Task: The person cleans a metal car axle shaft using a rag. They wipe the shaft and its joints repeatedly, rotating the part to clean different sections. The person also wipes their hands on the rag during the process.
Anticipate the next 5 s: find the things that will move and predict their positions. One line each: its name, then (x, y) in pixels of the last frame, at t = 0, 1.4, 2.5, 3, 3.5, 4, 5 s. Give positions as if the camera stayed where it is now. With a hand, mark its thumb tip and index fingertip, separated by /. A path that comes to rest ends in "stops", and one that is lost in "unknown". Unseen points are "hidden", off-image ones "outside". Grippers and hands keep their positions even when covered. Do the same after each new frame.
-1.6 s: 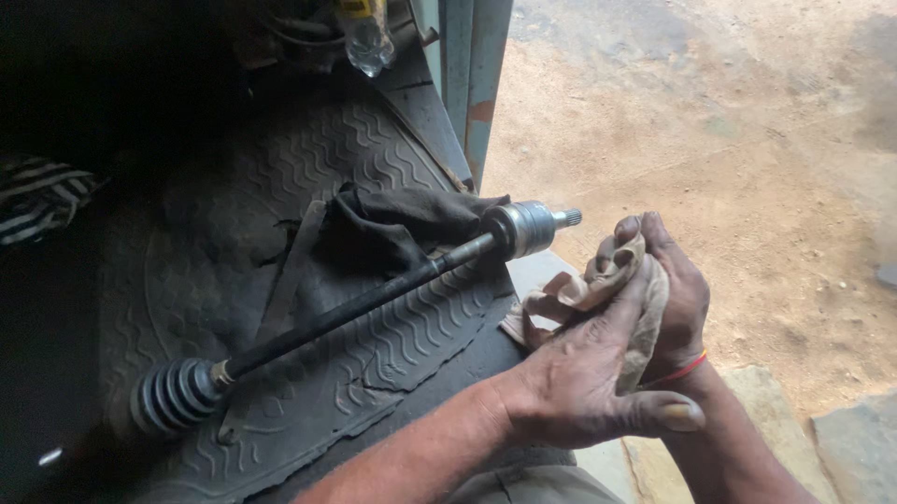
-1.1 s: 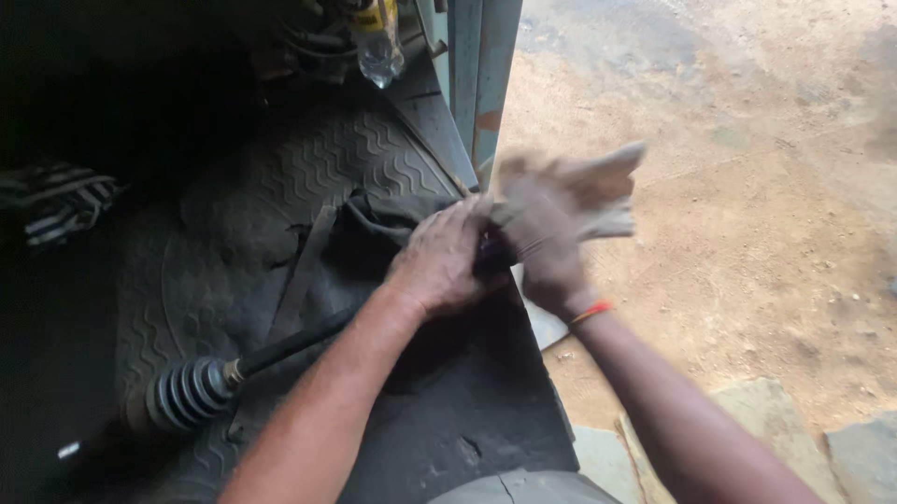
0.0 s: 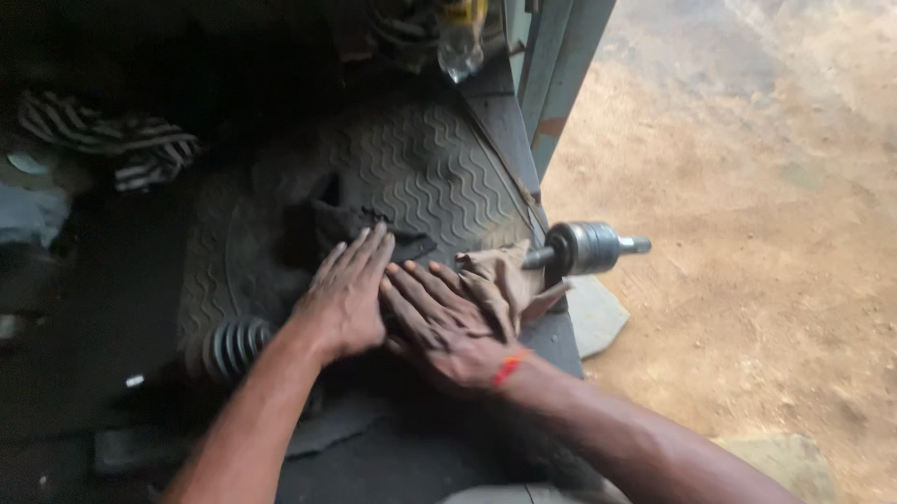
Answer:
metal car axle shaft: (406, 301) (386, 310) (424, 302) (422, 296) (427, 284) (421, 283) (429, 264)
dirty beige rag: (498, 287) (573, 239) (584, 224) (622, 211) (651, 204) (664, 226) (691, 223)
left hand: (388, 321)/(384, 237) (403, 321)/(402, 259) (590, 279)/(571, 220) (579, 264)/(569, 225) (590, 282)/(568, 226) (591, 277)/(564, 221) (592, 223)/(571, 193)
right hand: (405, 348)/(382, 287) (565, 250)/(561, 220) (594, 259)/(588, 218) (599, 290)/(597, 239) (662, 209)/(637, 195) (631, 248)/(628, 233) (673, 239)/(669, 220)

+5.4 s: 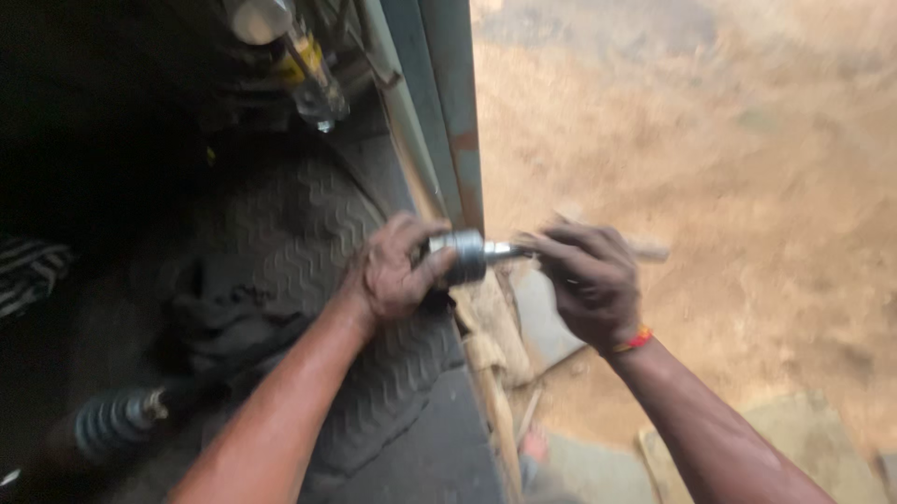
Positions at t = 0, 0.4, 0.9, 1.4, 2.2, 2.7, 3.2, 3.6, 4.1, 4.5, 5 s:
metal car axle shaft: (280, 339) (263, 342) (279, 364) (270, 343) (266, 362) (258, 351) (256, 358) (246, 364) (243, 357) (234, 364) (237, 357)
dirty beige rag: (575, 238) (511, 281) (505, 305) (502, 270) (540, 250) (509, 243) (494, 290) (534, 311) (486, 277) (508, 301) (517, 316)
left hand: (448, 248)/(437, 220) (438, 243)/(435, 223) (493, 348)/(443, 271) (485, 326)/(449, 273) (465, 318)/(439, 280) (473, 323)/(443, 280) (472, 327)/(441, 280) (467, 326)/(442, 282) (459, 327)/(432, 296) (459, 331)/(434, 288) (459, 334)/(434, 264)
right hand: (546, 263)/(533, 243) (527, 242)/(514, 231) (506, 270)/(499, 259) (504, 282)/(487, 270) (519, 265)/(510, 251) (503, 287)/(486, 271) (489, 268)/(485, 264) (497, 266)/(484, 271) (485, 273)/(476, 275) (500, 254)/(498, 270) (493, 264)/(486, 274)

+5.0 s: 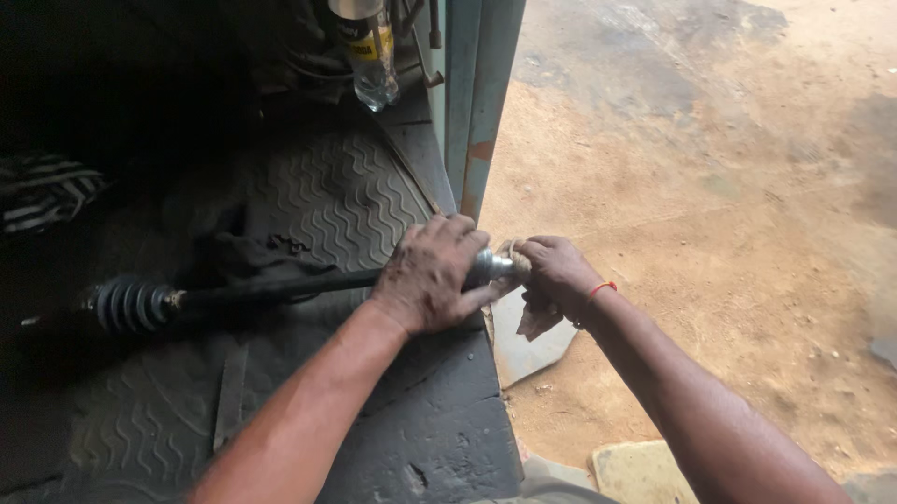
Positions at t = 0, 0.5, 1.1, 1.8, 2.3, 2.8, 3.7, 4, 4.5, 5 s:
metal car axle shaft: (292, 287) (303, 268) (296, 263) (299, 262) (314, 268) (319, 257) (328, 251) (331, 247) (317, 258) (308, 248)
dirty beige rag: (534, 297) (583, 255) (545, 254) (551, 241) (501, 239) (501, 241) (523, 303) (548, 302) (513, 264) (517, 269)
left hand: (494, 298)/(481, 232) (500, 296)/(472, 252) (491, 284)/(459, 238) (495, 282)/(461, 239) (468, 214)/(460, 227) (470, 207)/(457, 220) (474, 207)/(465, 220) (475, 197)/(456, 216) (473, 205)/(456, 223) (486, 298)/(464, 235)
right hand: (520, 247)/(511, 258) (595, 231)/(574, 230) (553, 252)/(541, 222) (553, 224)/(539, 220) (492, 255)/(490, 226) (502, 307)/(492, 253) (495, 273)/(491, 286) (558, 279)/(539, 283) (515, 255)/(511, 236) (510, 233)/(502, 247)

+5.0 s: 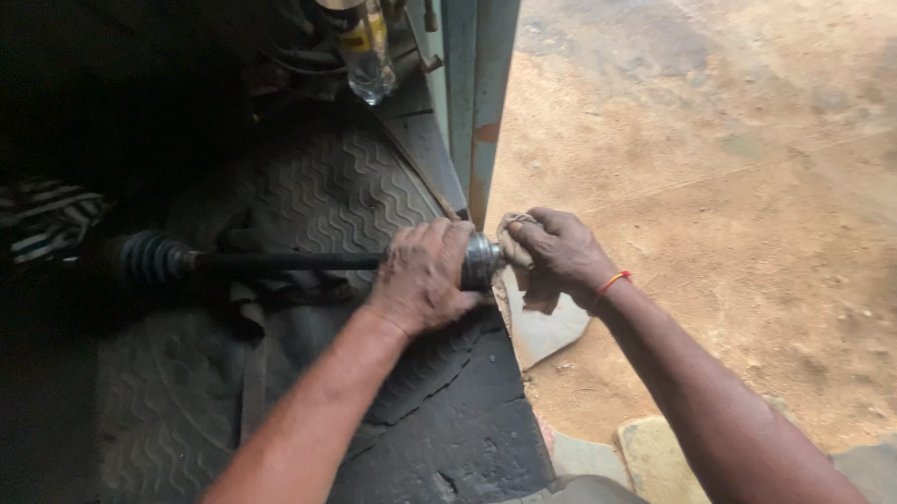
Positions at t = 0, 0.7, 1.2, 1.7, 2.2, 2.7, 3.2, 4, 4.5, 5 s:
metal car axle shaft: (308, 262) (313, 261) (309, 248) (296, 251) (300, 259) (284, 267) (292, 285) (273, 328) stops
dirty beige rag: (528, 263) (495, 233) (494, 295) (496, 251) (518, 282) (594, 232) (516, 281) (596, 262) (482, 293) (503, 280)
left hand: (499, 298)/(470, 233) (485, 291)/(469, 237) (472, 275)/(459, 226) (466, 287)/(451, 233) (471, 289)/(468, 226) (470, 295)/(456, 228) (472, 317)/(467, 253) (463, 332)/(446, 272) (478, 314)/(438, 264) (475, 329)/(454, 261)
right hand: (518, 226)/(512, 241) (486, 225)/(485, 221) (503, 328)/(485, 282) (497, 266)/(482, 215) (510, 247)/(498, 266) (616, 231)/(594, 216) (504, 259)/(501, 260) (633, 231)/(612, 224) (494, 306)/(474, 270) (480, 259)/(485, 266)

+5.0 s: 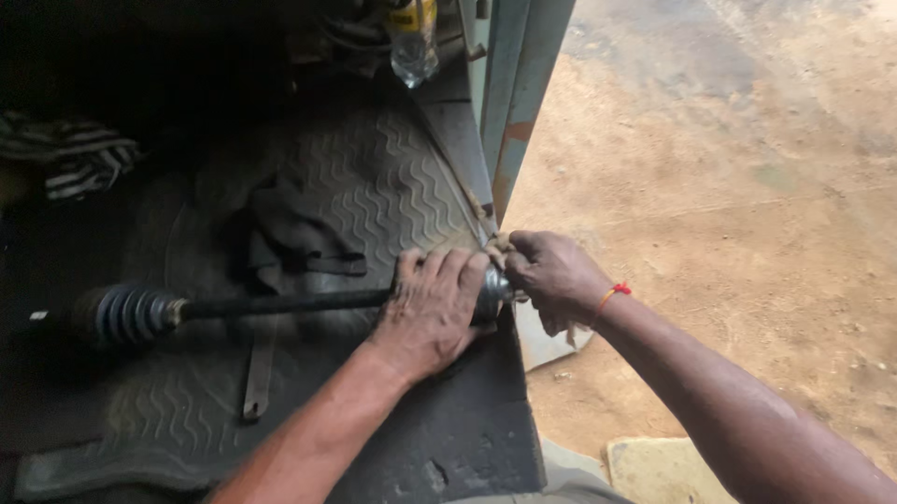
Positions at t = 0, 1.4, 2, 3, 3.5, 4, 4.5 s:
metal car axle shaft: (301, 302) (297, 341) (288, 356) (276, 366) (291, 360) (285, 357) (118, 151)
dirty beige rag: (526, 280) (550, 327) (544, 305) (526, 287) (468, 281) (596, 321) (621, 350)
left hand: (494, 325)/(483, 255) (487, 356)/(492, 289) (463, 336)/(474, 268) (478, 339)/(465, 270) (473, 312)/(459, 256) (407, 337)/(371, 321) (266, 3)/(270, 37)
right hand: (506, 256)/(509, 264) (514, 291)/(514, 299) (536, 291)/(526, 285) (508, 274)/(504, 264) (478, 308)/(459, 260) (604, 324)/(593, 293) (642, 352)/(634, 320)

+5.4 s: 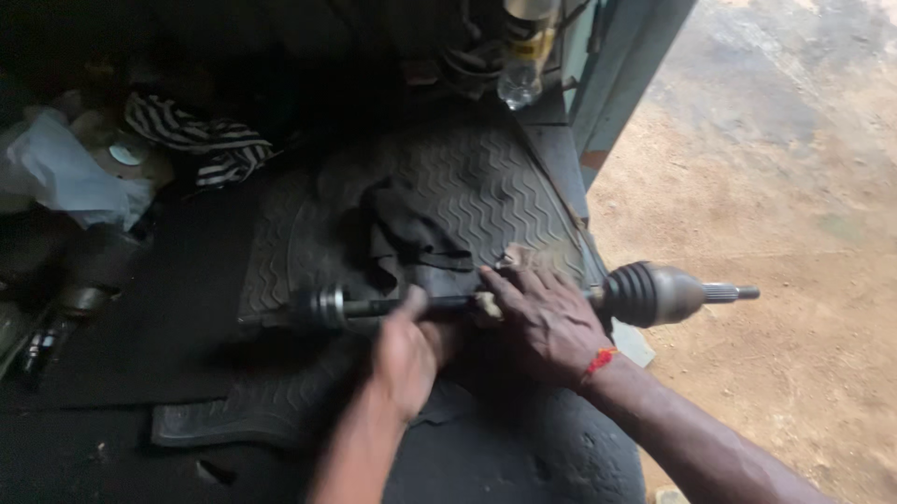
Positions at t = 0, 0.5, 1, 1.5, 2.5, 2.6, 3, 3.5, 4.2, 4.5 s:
metal car axle shaft: (469, 302) (470, 296) (470, 296) (470, 291) (466, 323) (478, 326) (461, 341) (481, 352) (498, 350) (507, 348)
dirty beige rag: (512, 283) (499, 276) (522, 283) (386, 277) (508, 306) (596, 296) (687, 327) (640, 305) (775, 308) (707, 326)
left hand: (421, 286)/(449, 294) (357, 340)/(337, 271) (340, 334)/(325, 275) (333, 318)/(331, 265) (323, 371)/(316, 300) (334, 374)/(324, 297) (651, 385)/(618, 273) (654, 379)/(637, 301) (652, 384)/(642, 299) (649, 379)/(636, 294)
right hand: (509, 321)/(493, 265) (477, 322)/(472, 257) (548, 317)/(513, 263) (362, 331)/(338, 284) (525, 342)/(496, 294) (603, 332)/(588, 305) (671, 355)/(695, 310) (637, 287)/(623, 293) (789, 306)/(754, 294) (707, 347)/(694, 315)

